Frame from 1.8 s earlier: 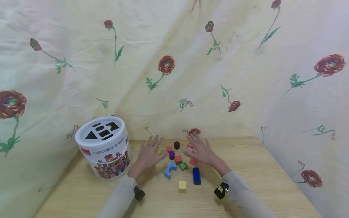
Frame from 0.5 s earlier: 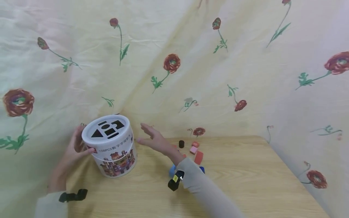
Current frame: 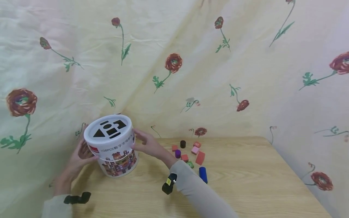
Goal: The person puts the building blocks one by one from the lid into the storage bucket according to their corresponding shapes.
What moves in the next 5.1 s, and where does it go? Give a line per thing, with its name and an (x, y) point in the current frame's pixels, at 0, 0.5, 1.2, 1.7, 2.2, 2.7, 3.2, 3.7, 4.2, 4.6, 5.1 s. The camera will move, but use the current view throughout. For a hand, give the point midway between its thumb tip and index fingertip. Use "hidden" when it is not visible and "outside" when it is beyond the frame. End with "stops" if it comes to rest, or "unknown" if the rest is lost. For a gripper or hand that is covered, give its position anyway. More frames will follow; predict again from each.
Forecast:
white shape-sorter bucket: (113, 146) (127, 144) (152, 143) stops
left hand: (99, 144) (113, 140) (139, 138) (140, 139) (141, 125) stops
right hand: (137, 136) (151, 133) (176, 135) (177, 136) (183, 136) (192, 142) (190, 153) (191, 157) stops

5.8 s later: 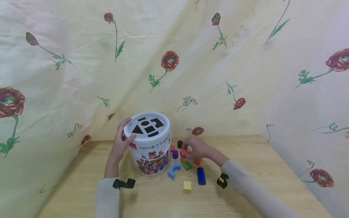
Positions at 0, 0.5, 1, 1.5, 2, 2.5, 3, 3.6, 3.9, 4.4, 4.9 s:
red cube block: (184, 153) (185, 143) (183, 126) (171, 119) (156, 120) (151, 125) (150, 127) hidden hidden hidden hidden
right hand: (189, 153) (192, 142) (190, 126) (177, 119) (163, 120) (157, 124) (156, 127) (156, 126) (158, 125) (170, 122) (182, 136)

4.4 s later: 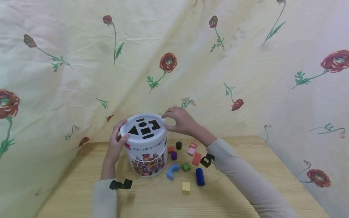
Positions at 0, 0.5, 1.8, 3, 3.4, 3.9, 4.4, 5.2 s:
purple cylinder block: (174, 156) (174, 156) (174, 156) (176, 152) (178, 145) (173, 126) (156, 116) (143, 120)
right hand: (169, 123) (180, 136) (178, 154) (180, 152) (183, 144) (178, 125) (162, 115) (148, 119)

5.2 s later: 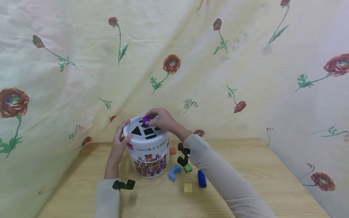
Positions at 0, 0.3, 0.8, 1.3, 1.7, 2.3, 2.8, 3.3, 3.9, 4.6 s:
right hand: (151, 120) (151, 120) (151, 120) (155, 121) (166, 118) (185, 134) (188, 141) (186, 144) (186, 147) (187, 149)

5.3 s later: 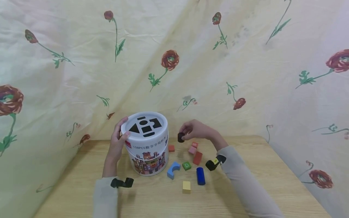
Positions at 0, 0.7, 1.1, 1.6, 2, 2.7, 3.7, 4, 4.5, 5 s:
dark brown cylinder block: (181, 137) (167, 119) (154, 116) (147, 117) (144, 119) hidden hidden hidden hidden hidden
right hand: (187, 137) (173, 118) (160, 115) (152, 117) (149, 118) (151, 118) (179, 126) (190, 138) (201, 152) (202, 157)

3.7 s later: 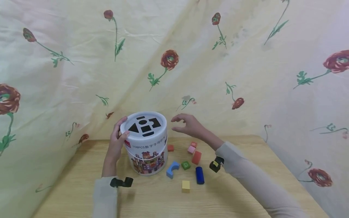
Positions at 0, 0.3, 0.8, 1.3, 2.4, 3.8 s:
red triangular block: (196, 157) (196, 157) (196, 157) (196, 157) (199, 158) (186, 128)
right hand: (178, 125) (189, 138) (200, 152) (201, 156) (203, 159) (192, 128)

